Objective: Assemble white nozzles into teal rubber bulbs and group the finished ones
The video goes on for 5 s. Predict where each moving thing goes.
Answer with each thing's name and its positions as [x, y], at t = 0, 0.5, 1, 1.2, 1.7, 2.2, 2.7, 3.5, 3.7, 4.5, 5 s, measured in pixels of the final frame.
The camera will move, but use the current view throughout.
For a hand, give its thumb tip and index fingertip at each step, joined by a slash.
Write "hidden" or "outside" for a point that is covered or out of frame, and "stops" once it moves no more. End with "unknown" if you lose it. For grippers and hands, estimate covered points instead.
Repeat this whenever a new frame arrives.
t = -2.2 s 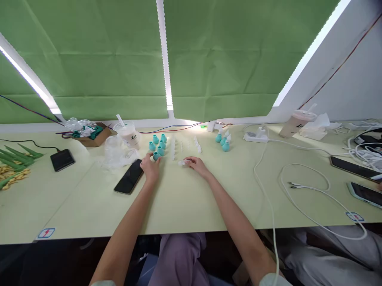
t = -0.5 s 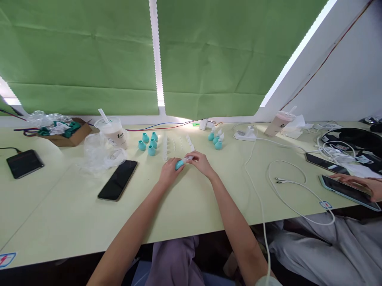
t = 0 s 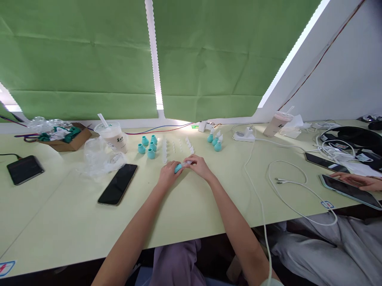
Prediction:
teal rubber bulb: [178, 168] [178, 170] [178, 171] [178, 169] [179, 168] [176, 167] [181, 168] [179, 163] [180, 163] [206, 149] [207, 147]
white nozzle with cap: [185, 164] [185, 167] [186, 168] [186, 165] [188, 165] [186, 163] [189, 164] [180, 155] [179, 154] [209, 141] [211, 140]
left hand: [183, 168]/[181, 165] [183, 170]/[181, 168] [184, 172]/[181, 169] [185, 169]/[183, 165] [183, 169]/[183, 166] [184, 167]/[182, 164] [185, 168]/[184, 168] [179, 161]/[181, 157] [179, 160]/[182, 156] [142, 152]/[149, 149] [147, 153]/[154, 151]
right hand: [184, 164]/[182, 163] [184, 167]/[182, 166] [183, 171]/[181, 169] [184, 168]/[182, 166] [185, 167]/[183, 165] [185, 166]/[183, 163] [188, 167]/[185, 163] [180, 168]/[179, 151] [176, 169]/[174, 156] [202, 150]/[204, 151] [205, 149]/[205, 147]

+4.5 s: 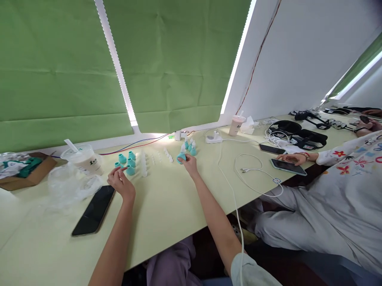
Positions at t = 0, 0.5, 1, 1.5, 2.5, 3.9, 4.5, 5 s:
teal rubber bulb: [181, 157] [182, 155] [177, 159] [201, 156] [196, 157] stops
white nozzle with cap: [183, 149] [184, 148] [178, 152] [205, 152] [199, 151] stops
left hand: [120, 171]/[127, 167] [125, 171]/[133, 168] [124, 171]/[133, 170] [120, 172]/[129, 170] [123, 171]/[132, 171] [145, 171]/[141, 169] [152, 173]/[153, 172] [153, 173]/[153, 172]
right hand: [178, 159]/[180, 159] [179, 157]/[180, 155] [175, 162]/[176, 158] [199, 156]/[203, 154] [196, 158]/[205, 151] [155, 164]/[154, 166] [175, 158]/[172, 156] [172, 159]/[170, 160]

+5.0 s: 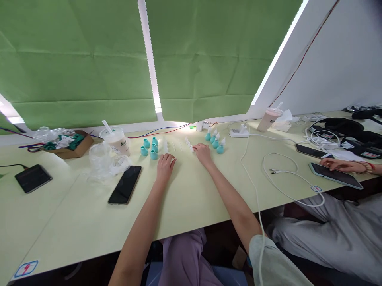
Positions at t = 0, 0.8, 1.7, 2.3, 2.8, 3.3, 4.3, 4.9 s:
white nozzle body: [173, 160] [180, 160] [180, 162] [181, 162] [182, 162] [182, 164] [181, 163] [179, 159]
small white nozzle cap: [193, 150] [187, 158] [185, 161] [185, 161] [186, 161] [186, 163] [186, 162] [185, 159]
left hand: [175, 160]/[176, 159] [182, 162]/[180, 160] [182, 162]/[180, 162] [182, 163]/[181, 162] [183, 162]/[183, 160] [182, 164]/[184, 162] [181, 162]/[182, 160] [180, 159]/[183, 160]
right hand: [194, 148]/[192, 149] [186, 157]/[186, 156] [184, 160]/[183, 160] [182, 159]/[182, 162] [184, 161]/[184, 160] [184, 164]/[185, 162] [184, 163]/[183, 161] [181, 163]/[178, 155]

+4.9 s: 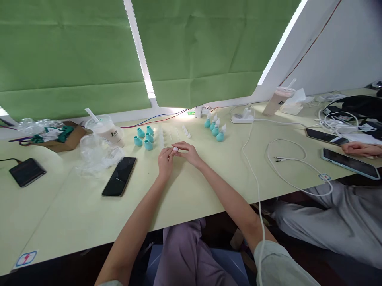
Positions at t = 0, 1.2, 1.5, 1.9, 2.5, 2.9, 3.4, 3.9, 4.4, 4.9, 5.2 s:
white nozzle body: [173, 149] [157, 149] [159, 150] [158, 149] [170, 151] [171, 151] [173, 153] [174, 152] [174, 152] [177, 151] [177, 151]
small white nozzle cap: [177, 149] [202, 141] stops
thin clear tube: hidden hidden hidden [176, 141] [176, 140] [177, 143] [177, 151] stops
left hand: [174, 150]/[178, 150] [160, 147]/[162, 144] [165, 151]/[160, 146] [162, 150]/[158, 146] [171, 151]/[169, 144] [173, 153]/[172, 147] [176, 154]/[176, 150] [178, 154]/[177, 150] [177, 153]/[177, 148] stops
right hand: [174, 153]/[172, 145] [202, 142]/[200, 142] [201, 143]/[202, 138] [189, 145]/[186, 143] [177, 141]/[177, 139] [179, 141]/[178, 141] [179, 150]/[179, 150] [178, 150]/[178, 151] [178, 151]/[178, 151] [178, 151]/[178, 151] [178, 150]/[178, 146]

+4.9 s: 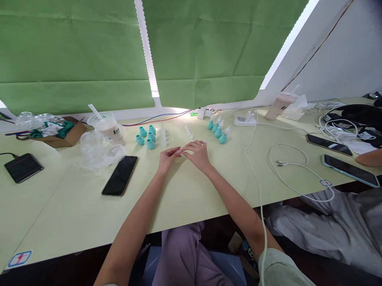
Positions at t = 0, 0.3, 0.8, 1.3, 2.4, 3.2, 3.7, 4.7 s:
white nozzle body: [180, 152] [181, 151] [180, 151] [181, 150] [179, 151] [180, 151] [181, 151] [174, 147]
right hand: [182, 151]/[181, 151] [182, 150]/[182, 146] [182, 151]/[180, 146] [183, 149]/[181, 145] [184, 150]/[180, 148] [182, 150]/[180, 149] [184, 148]/[179, 148] [195, 138]/[193, 138]

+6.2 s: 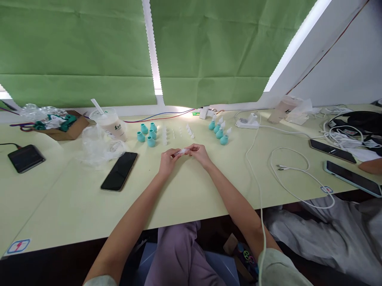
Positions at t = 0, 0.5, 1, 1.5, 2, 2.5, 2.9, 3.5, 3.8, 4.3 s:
teal rubber bulb: [151, 141] [151, 141] [151, 141] [151, 139] [152, 145] [175, 152] [176, 153] [176, 155] stops
left hand: [182, 153]/[183, 152] [183, 155]/[183, 154] [182, 154]/[182, 151] [159, 143]/[154, 135] [155, 144]/[153, 140] [180, 153]/[180, 149] [181, 154]/[180, 151] [182, 156]/[180, 154] [182, 158]/[181, 157] [184, 159]/[181, 157]

